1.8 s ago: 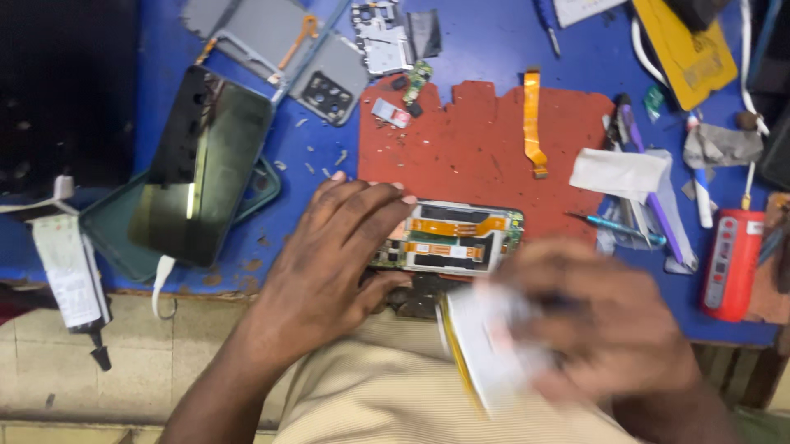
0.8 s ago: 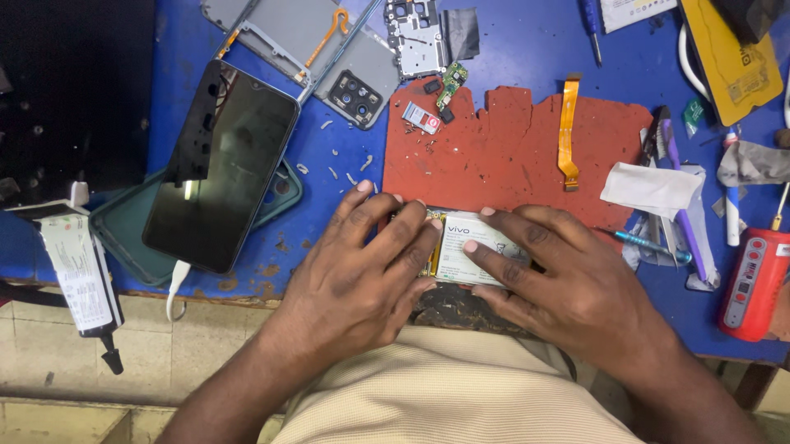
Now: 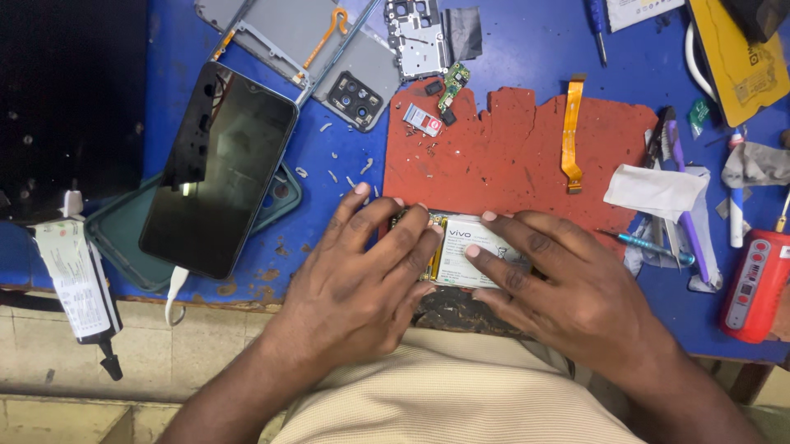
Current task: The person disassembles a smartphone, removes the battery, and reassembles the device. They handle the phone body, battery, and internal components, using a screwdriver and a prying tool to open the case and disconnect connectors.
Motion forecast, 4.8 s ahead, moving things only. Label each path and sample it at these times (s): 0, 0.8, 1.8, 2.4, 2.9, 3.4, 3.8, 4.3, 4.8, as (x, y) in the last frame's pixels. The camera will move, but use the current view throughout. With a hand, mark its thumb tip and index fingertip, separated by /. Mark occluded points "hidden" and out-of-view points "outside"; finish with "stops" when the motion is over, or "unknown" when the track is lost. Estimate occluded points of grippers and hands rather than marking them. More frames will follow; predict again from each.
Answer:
opened black smartphone body: (459, 250) (464, 256) (516, 238) (518, 216) (525, 215) (525, 212) (533, 211) (541, 216) outside
black charging cable: hidden (655, 340) hidden hidden hidden hidden hidden hidden (693, 209)
left hand: (426, 291)/(435, 233) (427, 289)/(434, 220) (492, 245)/(484, 195) (488, 212)/(475, 185) (488, 208)/(478, 173) (488, 207)/(476, 170) (494, 205)/(485, 170) (508, 203)/(501, 167) (490, 225)/(504, 175)
right hand: (483, 294)/(476, 251) (479, 301)/(479, 256) (539, 257)/(538, 219) (545, 254)/(536, 212) (555, 257)/(551, 204) (583, 252)/(572, 208) (591, 256)/(580, 214) (572, 251)/(564, 211) (733, 78)/(732, 31)

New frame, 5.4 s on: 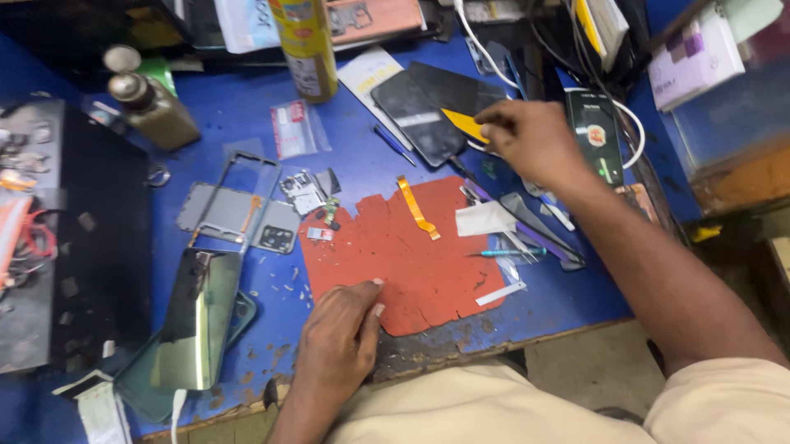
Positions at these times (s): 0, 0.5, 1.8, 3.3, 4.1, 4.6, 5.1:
opened black smartphone body: (418, 118) (418, 118) (418, 118) (418, 118) (408, 127) (417, 125) (402, 200)
black charging cable: (512, 216) (512, 216) (512, 216) (512, 216) (512, 216) (516, 243) hidden
left hand: (376, 309)/(376, 287) (375, 305)/(378, 281) (371, 303)/(376, 281) (325, 332)/(333, 305) (335, 341)/(339, 317) (338, 342)/(344, 317) (371, 247)/(332, 188)
right hand: (491, 134)/(484, 122) (620, 168)/(604, 159) (631, 163)/(617, 147) (495, 257)/(495, 248) (412, 148)/(425, 92) (418, 131)/(416, 117) (429, 208)/(420, 180)

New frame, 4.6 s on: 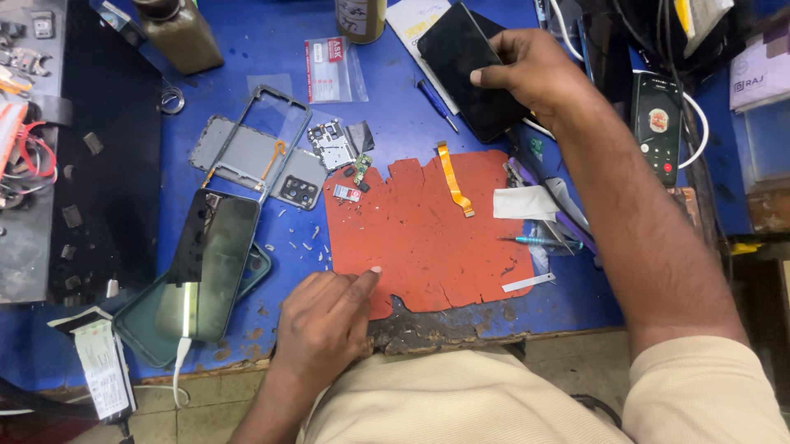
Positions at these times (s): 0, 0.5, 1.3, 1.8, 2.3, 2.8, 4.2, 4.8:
opened black smartphone body: (474, 72) (456, 152) (452, 217) (443, 225) (440, 226) (439, 227) (460, 214) (459, 221)
black charging cable: (549, 220) hidden hidden hidden (586, 261) (581, 258) hidden hidden
left hand: (360, 294)/(371, 270) (426, 199)/(399, 123) (413, 226)/(417, 210) (418, 232)/(408, 221) (416, 233)/(406, 223) (416, 233)/(402, 222) (412, 219)/(416, 179) (416, 221)/(407, 200)
right hand: (473, 78)/(473, 62) (485, 166)/(484, 132) (465, 225)/(456, 204) (461, 222)/(457, 212) (454, 226)/(459, 219) (457, 222)/(457, 216) (489, 216)/(495, 207) (489, 221)/(495, 208)

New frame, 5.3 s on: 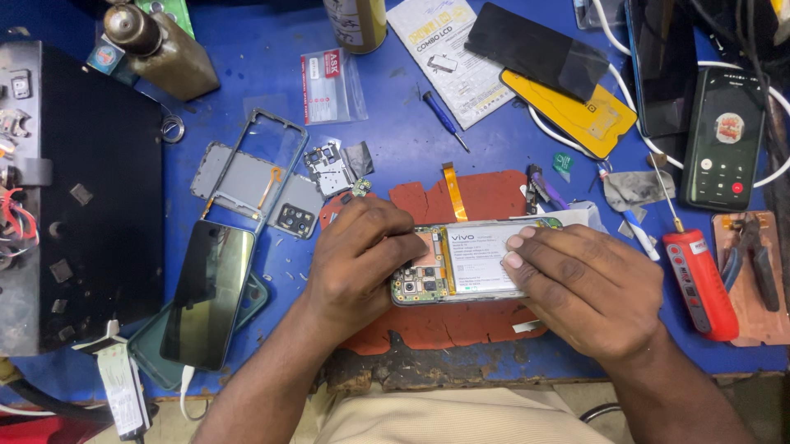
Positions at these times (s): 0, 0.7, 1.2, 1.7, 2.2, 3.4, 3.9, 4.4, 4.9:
left hand: (430, 257)/(416, 243) (425, 256)/(414, 243) (404, 252)/(409, 241) (397, 255)/(411, 246) (394, 254)/(412, 246) (397, 247)/(411, 244) (398, 245)/(411, 241) (406, 244)/(413, 239) (394, 243)/(414, 233)

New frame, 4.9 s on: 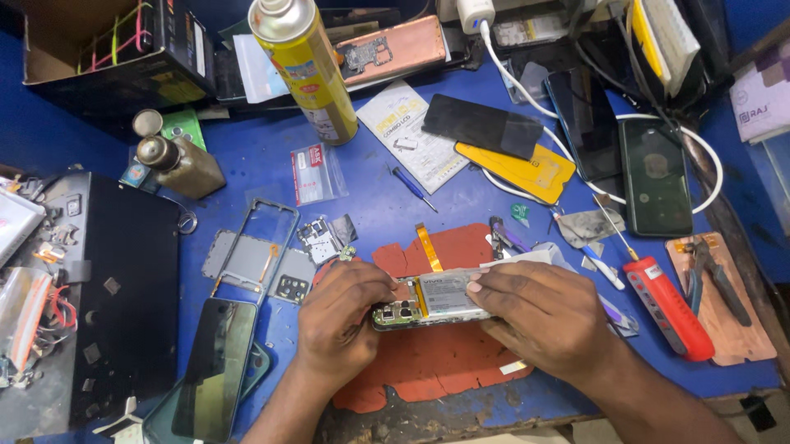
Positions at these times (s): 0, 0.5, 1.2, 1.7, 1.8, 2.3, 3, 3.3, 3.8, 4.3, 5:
left hand: (377, 305)/(386, 292) (381, 297)/(388, 291) (373, 300)/(385, 289) (376, 298)/(385, 288) (374, 298)/(385, 289) (372, 297)/(385, 287) (378, 292)/(387, 286) (379, 292)/(386, 286) (383, 293)/(382, 290) (385, 291)/(382, 292) (367, 302)/(378, 293)

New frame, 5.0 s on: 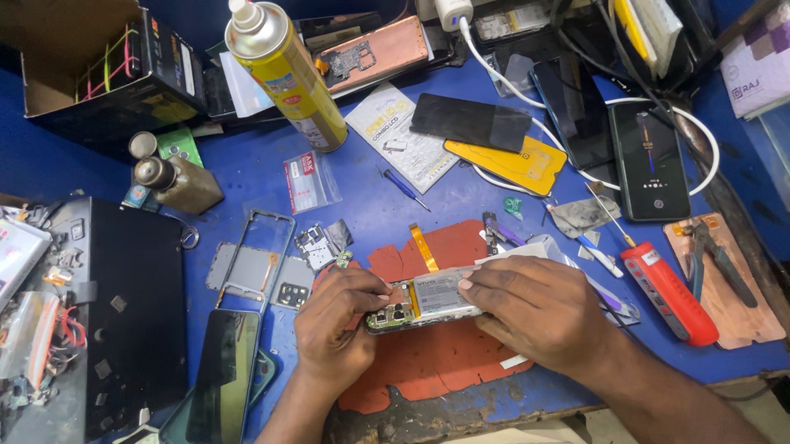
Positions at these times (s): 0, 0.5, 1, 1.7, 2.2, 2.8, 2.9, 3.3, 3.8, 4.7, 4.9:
left hand: (367, 311)/(374, 302) (384, 308)/(379, 293) (385, 302)/(374, 288) (385, 296)/(377, 284) (387, 295)/(379, 276) (392, 297)/(381, 289) (394, 298)/(381, 291) (393, 303)/(379, 294) (404, 311)/(393, 296) (407, 313)/(407, 306) (408, 313)/(407, 309)
right hand: (475, 314)/(470, 287) (468, 317)/(464, 294) (459, 315)/(458, 294) (459, 311)/(461, 292) (460, 310)/(461, 288) (463, 309)/(462, 287) (463, 309)/(462, 287) (464, 315)/(461, 292) (461, 322)/(461, 296) (459, 308)/(463, 307) (460, 310)/(464, 309)

